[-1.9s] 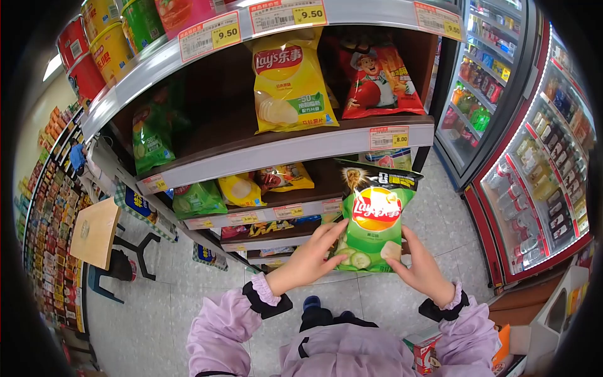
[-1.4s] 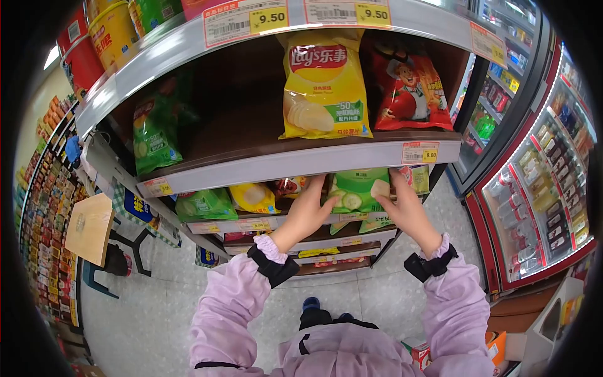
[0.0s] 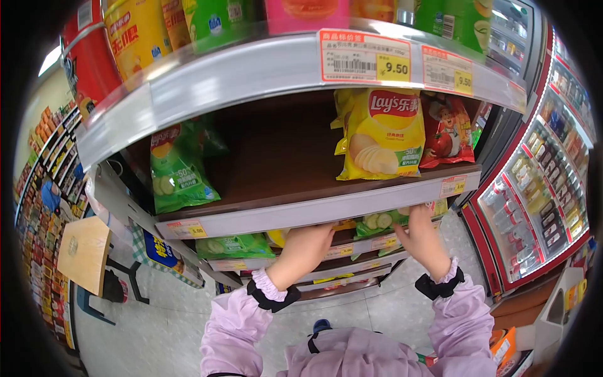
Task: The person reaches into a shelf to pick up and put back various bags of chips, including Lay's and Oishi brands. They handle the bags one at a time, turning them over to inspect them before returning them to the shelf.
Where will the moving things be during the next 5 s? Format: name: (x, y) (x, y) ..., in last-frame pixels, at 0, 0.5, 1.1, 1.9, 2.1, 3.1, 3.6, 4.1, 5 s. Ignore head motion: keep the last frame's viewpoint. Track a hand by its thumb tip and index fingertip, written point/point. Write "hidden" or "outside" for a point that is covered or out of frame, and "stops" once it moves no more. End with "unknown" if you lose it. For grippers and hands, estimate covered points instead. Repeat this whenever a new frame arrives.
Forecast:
green Lay's bag with black top band: (382, 221) (393, 218) (393, 218) (393, 218) (393, 218) (382, 218) (393, 215) stops
yellow potato sticks bag: (339, 226) (325, 225) (320, 226) (322, 223) (323, 223) (343, 214) (344, 214) (345, 213) (351, 232)
left hand: (333, 233)/(337, 220) (308, 240)/(314, 231) (307, 246)/(317, 230) (303, 240)/(314, 221) (303, 239)/(313, 222) (344, 221)/(350, 215) (339, 221)/(341, 210) (338, 226)/(336, 212) (317, 253)/(302, 221)
right hand: (398, 226)/(406, 204) (344, 230)/(344, 215) (338, 221)/(337, 211) (339, 219)/(335, 205) (340, 221)/(336, 207) (378, 228)/(372, 208) (373, 227)/(369, 207) (336, 215)/(342, 198) (381, 221)/(378, 208)

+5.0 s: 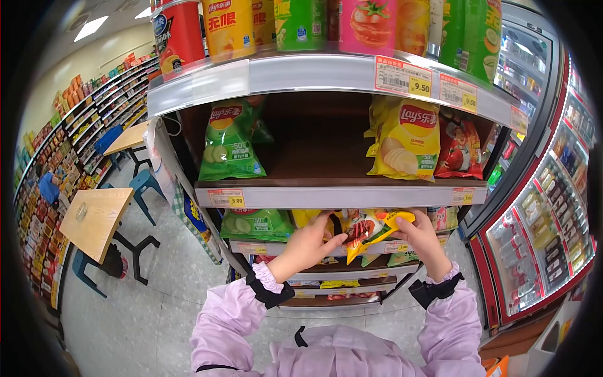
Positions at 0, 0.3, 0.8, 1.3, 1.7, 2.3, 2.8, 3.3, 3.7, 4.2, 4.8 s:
yellow potato sticks bag: (369, 229) (374, 239) (381, 252) (395, 262) (392, 231) (323, 142) (320, 127) (328, 126) (325, 132) (330, 142) (329, 143)
left hand: (340, 239)/(331, 210) (361, 248)/(340, 217) (373, 285)/(357, 242) (385, 309)/(373, 269) (384, 280)/(353, 221) (305, 147)/(285, 120) (308, 120)/(303, 113) (333, 104)/(328, 109) (330, 115)/(327, 120) (329, 139)/(317, 133) (328, 145)/(313, 132)
right hand: (398, 218)/(396, 209) (404, 246)/(402, 226) (403, 293)/(403, 260) (420, 301)/(416, 268) (433, 267)/(427, 229) (349, 174)/(360, 152) (333, 137)/(342, 123) (330, 116)/(339, 105) (335, 119)/(334, 109) (347, 146)/(364, 146) (351, 154)/(365, 146)

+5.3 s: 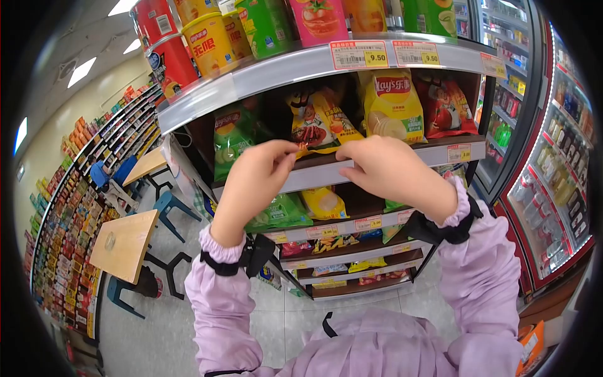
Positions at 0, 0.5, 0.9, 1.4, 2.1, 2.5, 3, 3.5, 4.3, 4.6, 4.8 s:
green Lay's cucumber chips bag: (231, 139) (231, 139) (231, 139) (231, 139) (231, 133) (255, 137) (341, 200) (391, 239) (381, 199) (374, 196) (373, 194)
left hand: (292, 160)/(294, 152) (326, 230)/(329, 221) (307, 237)/(309, 229) (246, 188)/(231, 161) (244, 170)/(219, 144) (255, 180)/(226, 155) (342, 256)/(310, 199) (381, 271)/(367, 230) (369, 202)/(356, 180) (363, 197)/(355, 177) (363, 190)/(354, 178)
right hand: (347, 172)/(346, 159) (349, 231)/(349, 221) (330, 235)/(328, 230) (260, 169)/(262, 141) (239, 150)/(250, 138) (275, 149)/(281, 125) (375, 249)/(377, 210) (409, 272)/(410, 246) (390, 195)/(393, 183) (385, 202)/(393, 184) (381, 193)/(385, 179)

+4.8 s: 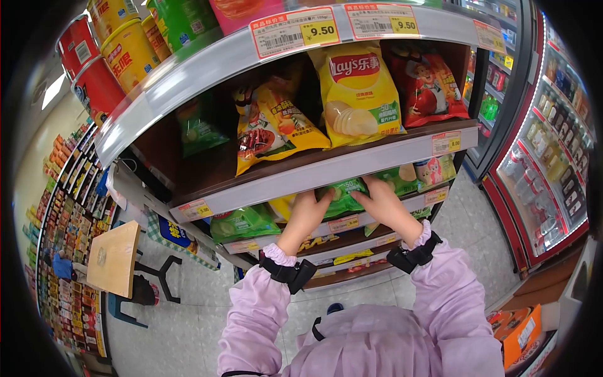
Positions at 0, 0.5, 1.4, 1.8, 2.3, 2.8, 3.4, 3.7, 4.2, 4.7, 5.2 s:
green Lay's cucumber chips bag: (344, 196) (344, 190) (340, 187) (337, 186) (335, 184) stops
green Lay's cucumber chips bag: (200, 128) (200, 128) (200, 128) (200, 128) (200, 128) (200, 128) (200, 128) (201, 133) (201, 123) (185, 124) (176, 145)
left hand: (332, 192)/(322, 177) (332, 184)/(324, 174) (327, 203)/(321, 183) (326, 206)/(322, 182) (328, 202)/(327, 191) (327, 244)/(327, 231) (200, 160)/(205, 147) (201, 128)/(191, 108) (208, 139)/(202, 131) (193, 144)/(195, 140) (180, 162)/(174, 145)
right hand: (354, 194)/(358, 176) (356, 186)/(362, 177) (354, 173)/(352, 164) (343, 175)/(340, 170) (337, 189)/(336, 176) (337, 225)/(333, 215) (222, 168)/(224, 151) (202, 133)/(202, 127) (219, 137)/(219, 135) (194, 144)/(193, 139) (184, 150)/(179, 124)

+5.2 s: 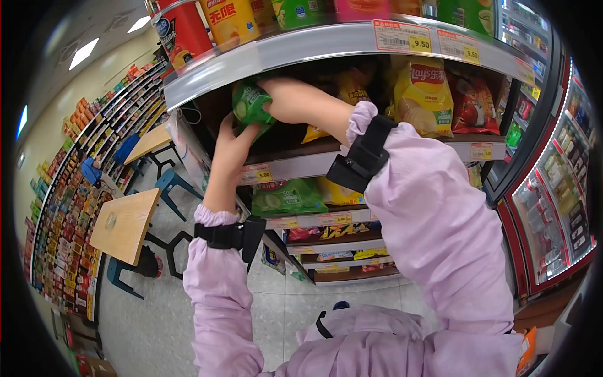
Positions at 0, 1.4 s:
green Lay's cucumber chips bag: (253, 106) (402, 230)
left hand: (255, 121)/(246, 107) (407, 276)/(389, 229)
right hand: (264, 111)/(259, 87) (435, 275)/(434, 245)

